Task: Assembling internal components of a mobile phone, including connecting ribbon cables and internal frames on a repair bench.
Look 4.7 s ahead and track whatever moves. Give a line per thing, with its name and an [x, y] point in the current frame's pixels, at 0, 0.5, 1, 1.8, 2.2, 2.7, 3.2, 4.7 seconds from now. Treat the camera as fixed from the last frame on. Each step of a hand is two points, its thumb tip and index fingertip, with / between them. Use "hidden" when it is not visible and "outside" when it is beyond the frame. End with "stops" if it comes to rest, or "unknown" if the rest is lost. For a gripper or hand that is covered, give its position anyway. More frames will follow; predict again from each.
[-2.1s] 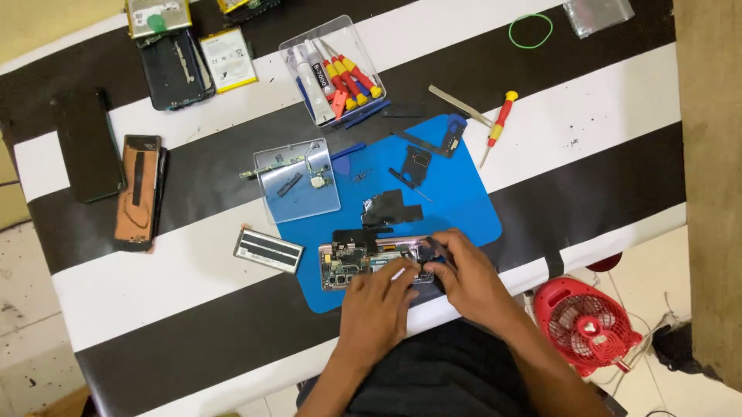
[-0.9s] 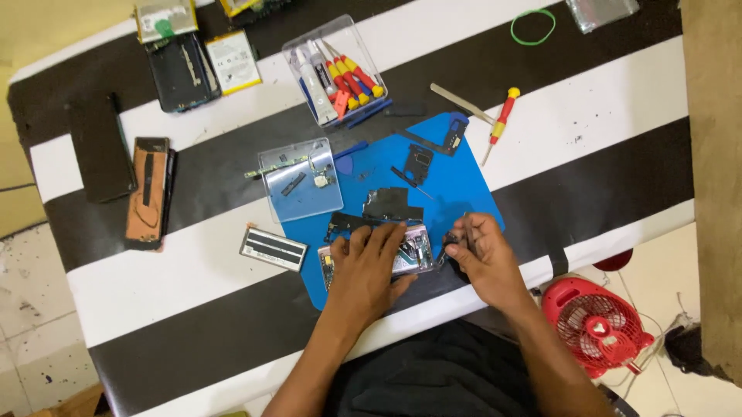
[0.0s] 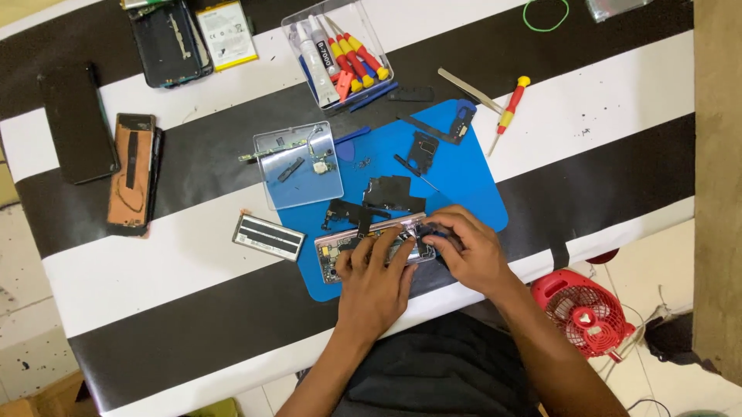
fine-tipped metal tweezers: [441, 229] [437, 228] [436, 226] [436, 228] [435, 228] [437, 227] [439, 228] [454, 217]

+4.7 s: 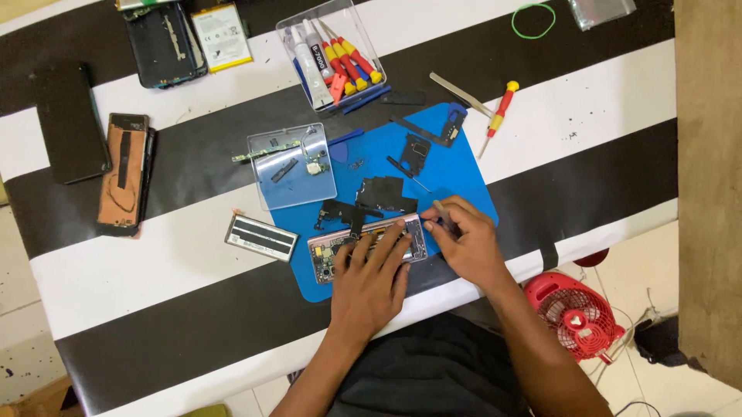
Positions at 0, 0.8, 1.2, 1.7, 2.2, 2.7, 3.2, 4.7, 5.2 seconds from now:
fine-tipped metal tweezers: [445, 218] [440, 221] [440, 220] [439, 223] [433, 232] [425, 232] [428, 232] [430, 223] [424, 217]
right hand: [427, 222]/[423, 218] [421, 231]/[419, 216] [430, 224]/[419, 215] [421, 228]/[415, 211] [423, 230]/[414, 224] [427, 226]/[411, 223] [426, 223]/[412, 223] [421, 228]/[409, 210] [419, 233]/[415, 210]

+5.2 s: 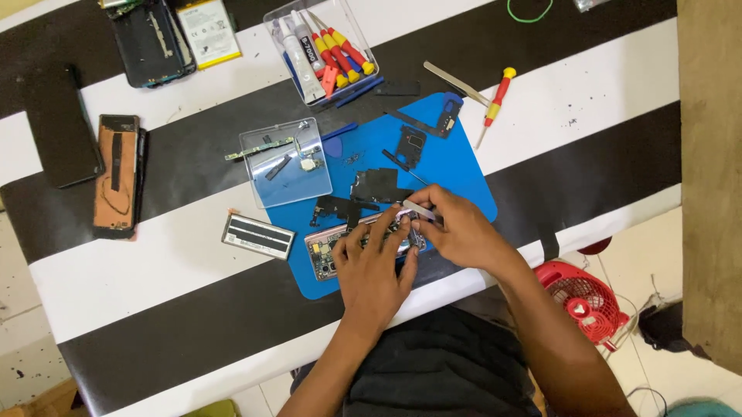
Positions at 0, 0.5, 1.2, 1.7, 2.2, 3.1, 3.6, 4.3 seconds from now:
fine-tipped metal tweezers: [421, 211] [430, 209] [422, 204] [425, 204] [421, 206] [461, 242] [425, 174] hidden
left hand: [414, 247]/[408, 223] [413, 248]/[405, 221] [412, 248]/[404, 221] [414, 249]/[396, 214] [413, 247]/[397, 214] [411, 252]/[400, 207] stops
right hand: [417, 227]/[412, 204] [416, 214]/[409, 204] [414, 210]/[414, 211] [414, 216]/[416, 212] [411, 216]/[415, 214] [449, 244]/[454, 234] [421, 178]/[426, 170] [398, 163]/[402, 155]

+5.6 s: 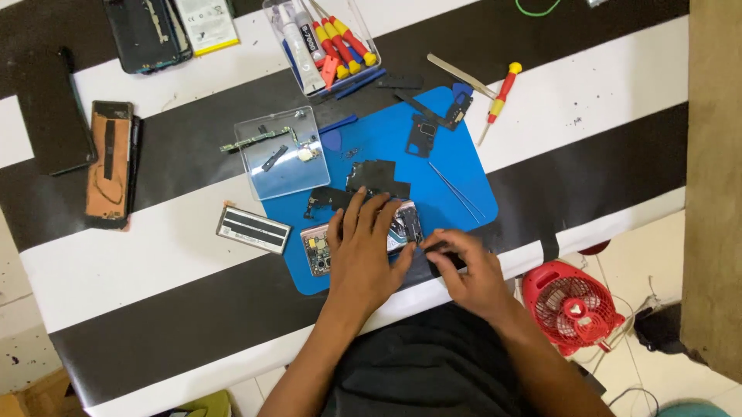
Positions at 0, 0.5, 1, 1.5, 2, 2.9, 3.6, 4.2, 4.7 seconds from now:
left hand: [410, 245]/[399, 203] [412, 247]/[406, 213] [412, 245]/[410, 211] [402, 237]/[402, 217] [401, 237]/[403, 215] [394, 233]/[398, 212] [400, 232]/[406, 213] [408, 233]/[408, 216] [410, 232]/[408, 216]
right hand: [432, 253]/[435, 231] [455, 236]/[454, 213] [424, 252]/[413, 227] [419, 246]/[409, 226] [423, 243]/[413, 227] [418, 239]/[408, 226] [415, 238]/[413, 233] [418, 242]/[415, 227] [416, 237]/[415, 235]

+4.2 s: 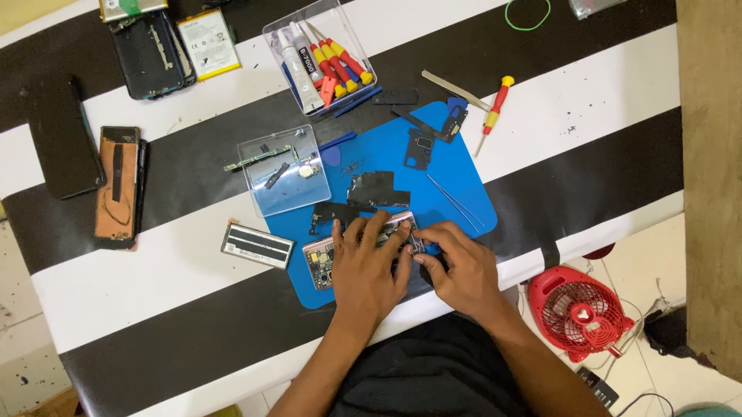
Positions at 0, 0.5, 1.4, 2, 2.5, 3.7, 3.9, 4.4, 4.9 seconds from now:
thin black-handled pry tool: hidden hidden [458, 260] [451, 270] [444, 273] [442, 278] [442, 278] [446, 281] [439, 259]
right hand: [418, 254]/[415, 239] [415, 249]/[414, 247] [447, 261]/[443, 257] [449, 263]/[439, 268] [442, 270]/[434, 271] [440, 278]/[435, 269] [440, 278]/[436, 269] [433, 269]/[425, 259] [424, 251]/[423, 252]

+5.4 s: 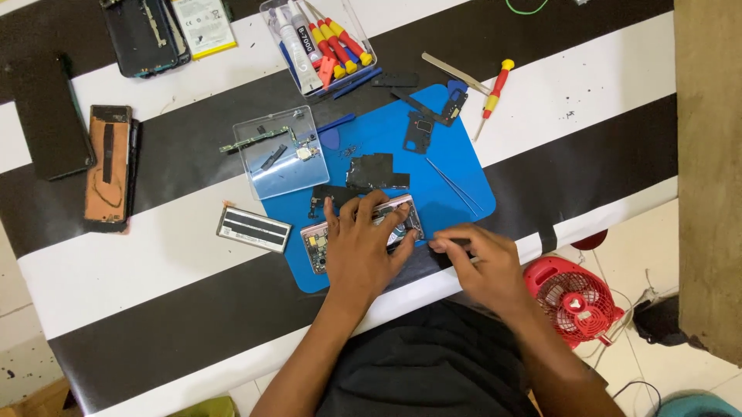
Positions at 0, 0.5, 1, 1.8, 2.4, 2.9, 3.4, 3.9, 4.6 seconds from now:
thin black-handled pry tool: [450, 242] [455, 255] [442, 251] [434, 245] [441, 250] [433, 240] [435, 232] [435, 236] [446, 232]
right hand: [444, 238]/[434, 237] [447, 250]/[440, 244] [446, 253]/[438, 249] [445, 253]/[436, 249] [434, 244]/[430, 243] [432, 235]/[426, 241] [430, 224]/[427, 230] [432, 232]/[428, 236] [440, 225]/[436, 231]

